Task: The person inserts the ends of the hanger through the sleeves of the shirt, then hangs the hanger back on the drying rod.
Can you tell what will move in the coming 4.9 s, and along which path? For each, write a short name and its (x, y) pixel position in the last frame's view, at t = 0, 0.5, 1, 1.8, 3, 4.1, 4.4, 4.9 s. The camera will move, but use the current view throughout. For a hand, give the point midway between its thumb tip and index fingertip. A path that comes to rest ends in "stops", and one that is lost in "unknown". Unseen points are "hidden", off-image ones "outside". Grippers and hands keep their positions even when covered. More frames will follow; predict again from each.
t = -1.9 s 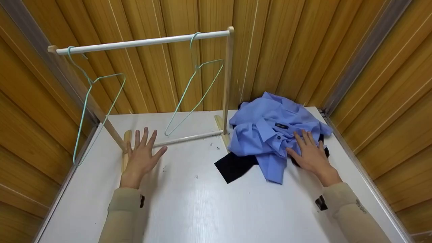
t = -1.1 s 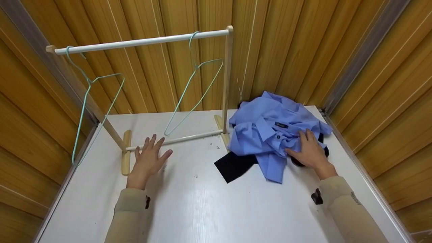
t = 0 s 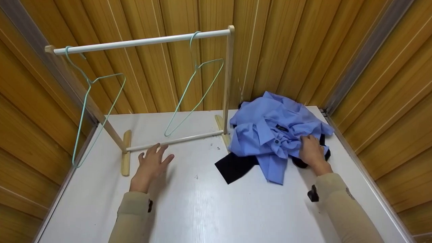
left hand: (174, 152) (174, 155) (178, 156) (191, 161) (215, 153) (232, 143) (232, 143) (236, 148)
right hand: (305, 144) (307, 144) (306, 146) (304, 144) (294, 144) (292, 146) stops

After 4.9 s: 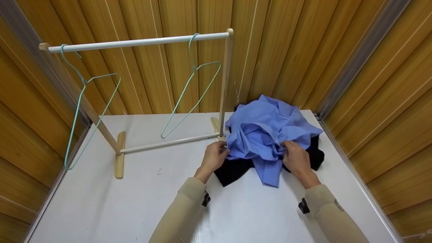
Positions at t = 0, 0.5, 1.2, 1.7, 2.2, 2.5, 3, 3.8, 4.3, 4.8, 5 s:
light blue shirt: (269, 132) (269, 131) (263, 135) (257, 137) (249, 140) (246, 142) stops
left hand: (232, 150) (228, 149) (217, 142) (203, 145) (185, 146) (177, 145) (187, 148) (205, 155) (206, 157) (204, 159) (202, 152)
right hand: (287, 150) (288, 150) (282, 146) (278, 148) (266, 149) (263, 149) (265, 146) (269, 145) (267, 147) (267, 151) (267, 147)

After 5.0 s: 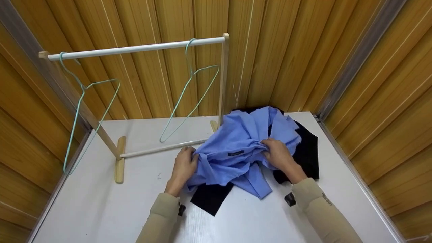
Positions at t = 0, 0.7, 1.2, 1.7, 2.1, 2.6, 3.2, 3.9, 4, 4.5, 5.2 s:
light blue shirt: (244, 147) (239, 148) (240, 149) (241, 149) (241, 153) (237, 157) (233, 160) stops
left hand: (201, 156) (189, 150) (197, 152) (203, 151) (206, 156) (198, 151) (192, 149) (189, 150) (191, 151) (197, 157) (192, 162)
right hand: (266, 150) (257, 150) (252, 150) (250, 152) (239, 160) (236, 162) (243, 151) (248, 150) (248, 150) (256, 151) (258, 157)

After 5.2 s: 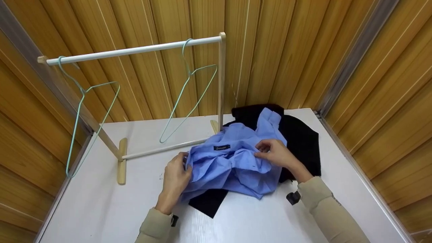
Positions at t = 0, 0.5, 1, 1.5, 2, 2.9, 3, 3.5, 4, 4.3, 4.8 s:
left hand: (193, 162) (186, 154) (189, 154) (189, 155) (179, 155) (134, 161) (129, 162) (111, 166) (95, 164) (85, 163) (77, 159)
right hand: (258, 155) (261, 144) (260, 151) (259, 144) (257, 140) (258, 138) (258, 138) (260, 140) stops

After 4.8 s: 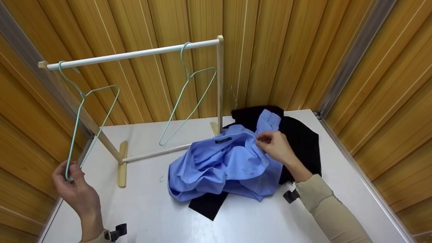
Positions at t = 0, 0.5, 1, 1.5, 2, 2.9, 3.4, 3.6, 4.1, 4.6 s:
mint green wire hanger: (90, 121) (90, 121) (93, 119) (94, 118) (93, 119) (103, 117) (106, 113) (105, 111) (102, 109) (100, 107)
left hand: (76, 163) (78, 162) (79, 162) (83, 156) (84, 154) (82, 151) stops

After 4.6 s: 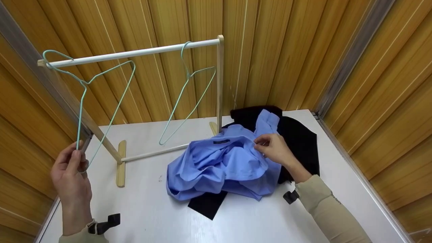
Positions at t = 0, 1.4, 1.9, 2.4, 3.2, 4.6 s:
mint green wire hanger: (99, 105) (126, 123) (133, 131) (136, 137) (142, 146) (150, 159)
left hand: (82, 147) (96, 159) (102, 165) (103, 170) (106, 178) (112, 186)

